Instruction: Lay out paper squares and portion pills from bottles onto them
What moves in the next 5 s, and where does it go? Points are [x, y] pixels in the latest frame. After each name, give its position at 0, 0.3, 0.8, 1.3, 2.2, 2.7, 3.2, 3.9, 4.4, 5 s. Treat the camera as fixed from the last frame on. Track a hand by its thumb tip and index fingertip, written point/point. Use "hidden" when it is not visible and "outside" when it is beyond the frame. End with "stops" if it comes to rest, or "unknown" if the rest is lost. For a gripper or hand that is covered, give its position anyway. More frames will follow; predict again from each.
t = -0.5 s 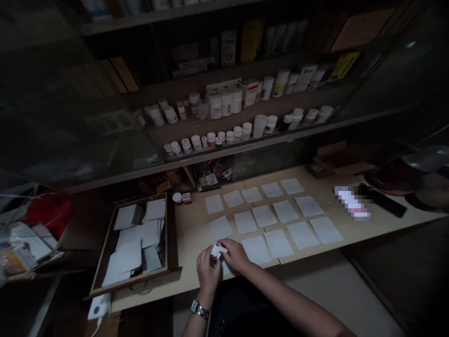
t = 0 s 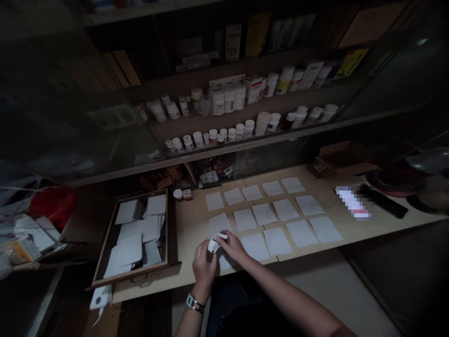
small medicine carton: [214, 244] [216, 242] [218, 237] [221, 233] [226, 233] [201, 195] [197, 191] stops
small white pill bottle: hidden hidden hidden [221, 235] [222, 232] [203, 219] [199, 215] [227, 235] [232, 236] [220, 235]
white bottle cap: hidden hidden hidden [223, 233] [211, 222] [203, 215] [199, 211] [230, 231] [237, 232] [223, 229]
left hand: [212, 253]/[211, 242] [213, 249]/[212, 238] [216, 242]/[212, 232] [212, 233]/[211, 227] [215, 236]/[223, 230] [200, 226]/[203, 216] [195, 221]/[200, 214] [221, 240]/[217, 228] [234, 242]/[230, 232] [222, 238]/[222, 230]
right hand: [216, 240]/[217, 236] [217, 244]/[216, 239] [223, 242]/[220, 234] [229, 238]/[225, 228] [228, 235]/[221, 228] [207, 198]/[202, 193] [202, 193]/[198, 190] [228, 241]/[225, 231] [234, 237]/[231, 235] [219, 229]/[224, 229]

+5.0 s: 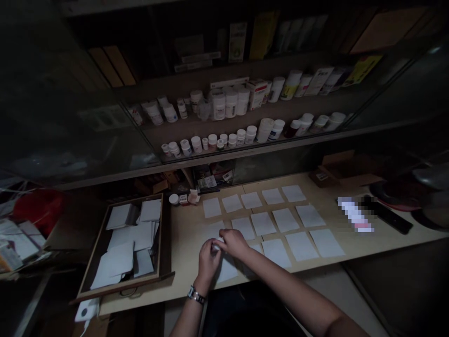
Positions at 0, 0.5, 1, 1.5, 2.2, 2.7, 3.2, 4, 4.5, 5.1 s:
small white pill bottle: [216, 246] [214, 244] [214, 242] [213, 237] [207, 225] [202, 222] [206, 225] [214, 231] [220, 235] [222, 232]
white bottle cap: [219, 242] [217, 240] [218, 237] [216, 234] [220, 201] [224, 190] stops
left hand: [218, 249]/[218, 240] [216, 248]/[215, 239] [217, 245]/[215, 237] [215, 240]/[214, 231] [212, 228]/[206, 223] [206, 224]/[201, 220] unknown
right hand: [215, 240]/[221, 239] [215, 246]/[215, 237] [215, 240]/[216, 229] [217, 237]/[215, 233] [222, 200]/[221, 198] [225, 193]/[226, 193] [226, 195]/[225, 191] [221, 219]/[215, 218] [228, 217]/[216, 222] [228, 216]/[218, 222]

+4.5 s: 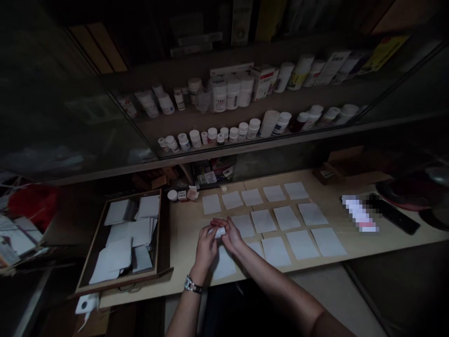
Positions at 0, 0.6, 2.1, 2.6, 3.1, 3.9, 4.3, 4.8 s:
small white pill bottle: [219, 232] [221, 230] [221, 233] [216, 233] [202, 230] [187, 232] [189, 231] [222, 221]
pair of red pills: hidden hidden hidden [225, 230] hidden hidden hidden [212, 202]
left hand: [214, 239]/[221, 227] [214, 237]/[223, 226] [218, 242]/[221, 231] [217, 239]/[213, 229] [203, 235]/[198, 229] [188, 236]/[185, 232] [190, 235]/[186, 230] [221, 225]/[221, 218]
right hand: [228, 214]/[215, 220] [227, 214]/[217, 219] [229, 216]/[220, 218] [228, 215]/[219, 214] [216, 201]/[215, 194] [208, 201]/[201, 192] [210, 195]/[207, 187] [229, 208]/[223, 212]

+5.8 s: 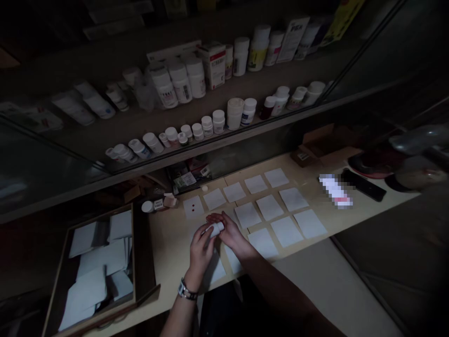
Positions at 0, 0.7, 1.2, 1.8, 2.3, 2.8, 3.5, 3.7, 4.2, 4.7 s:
small white pill bottle: [216, 229] [217, 231] [213, 226] [203, 228] [194, 232] [192, 230] [196, 227] stops
left hand: [213, 237]/[214, 228] [218, 237]/[213, 229] [215, 232]/[209, 226] [205, 234]/[198, 228] [196, 239]/[189, 233] [193, 235]/[187, 231] [197, 233]/[191, 229] stops
right hand: [221, 211]/[214, 215] [227, 212]/[220, 217] [220, 210]/[220, 216] [219, 202]/[216, 202] [214, 198]/[212, 194] unknown

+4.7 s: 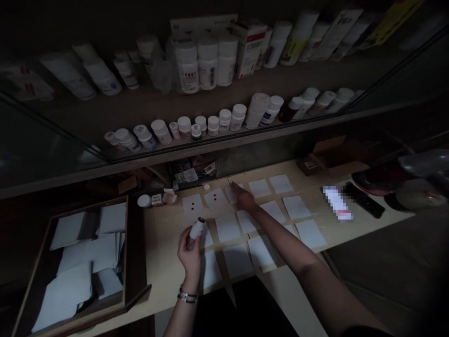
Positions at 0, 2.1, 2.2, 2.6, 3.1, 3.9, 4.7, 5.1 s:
small white pill bottle: [197, 228] [251, 221] [251, 221] [243, 217] [235, 215] [241, 211] [277, 203] [282, 200]
left hand: [199, 235]/[192, 229] [255, 228]/[245, 220] [254, 228]/[244, 219] [246, 223]/[237, 216] [238, 220]/[229, 214] [243, 216]/[235, 210] [280, 207]/[270, 201] [285, 204]/[276, 199]
right hand: [238, 198]/[231, 184] [269, 203]/[266, 198] unknown

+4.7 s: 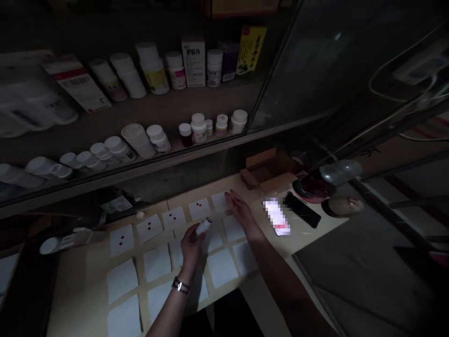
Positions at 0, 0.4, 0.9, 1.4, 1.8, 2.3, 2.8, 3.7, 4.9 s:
small white pill bottle: [203, 227] [211, 222] [206, 222] [201, 231] [161, 279] [89, 334] [82, 327] [83, 336] [50, 331]
left hand: [203, 233]/[198, 225] [211, 227]/[206, 221] [207, 226]/[201, 221] [201, 238]/[197, 231] [162, 289]/[159, 276] outside/[88, 326] outside/[77, 330] outside/[78, 336] outside/[49, 328]
right hand: [233, 200]/[229, 191] [225, 206]/[213, 194] [223, 204]/[212, 193] [216, 217]/[211, 209] [173, 254]/[169, 248] [121, 282]/[100, 291] [112, 284]/[94, 289] [118, 280]/[100, 286] [108, 289]/[94, 283]

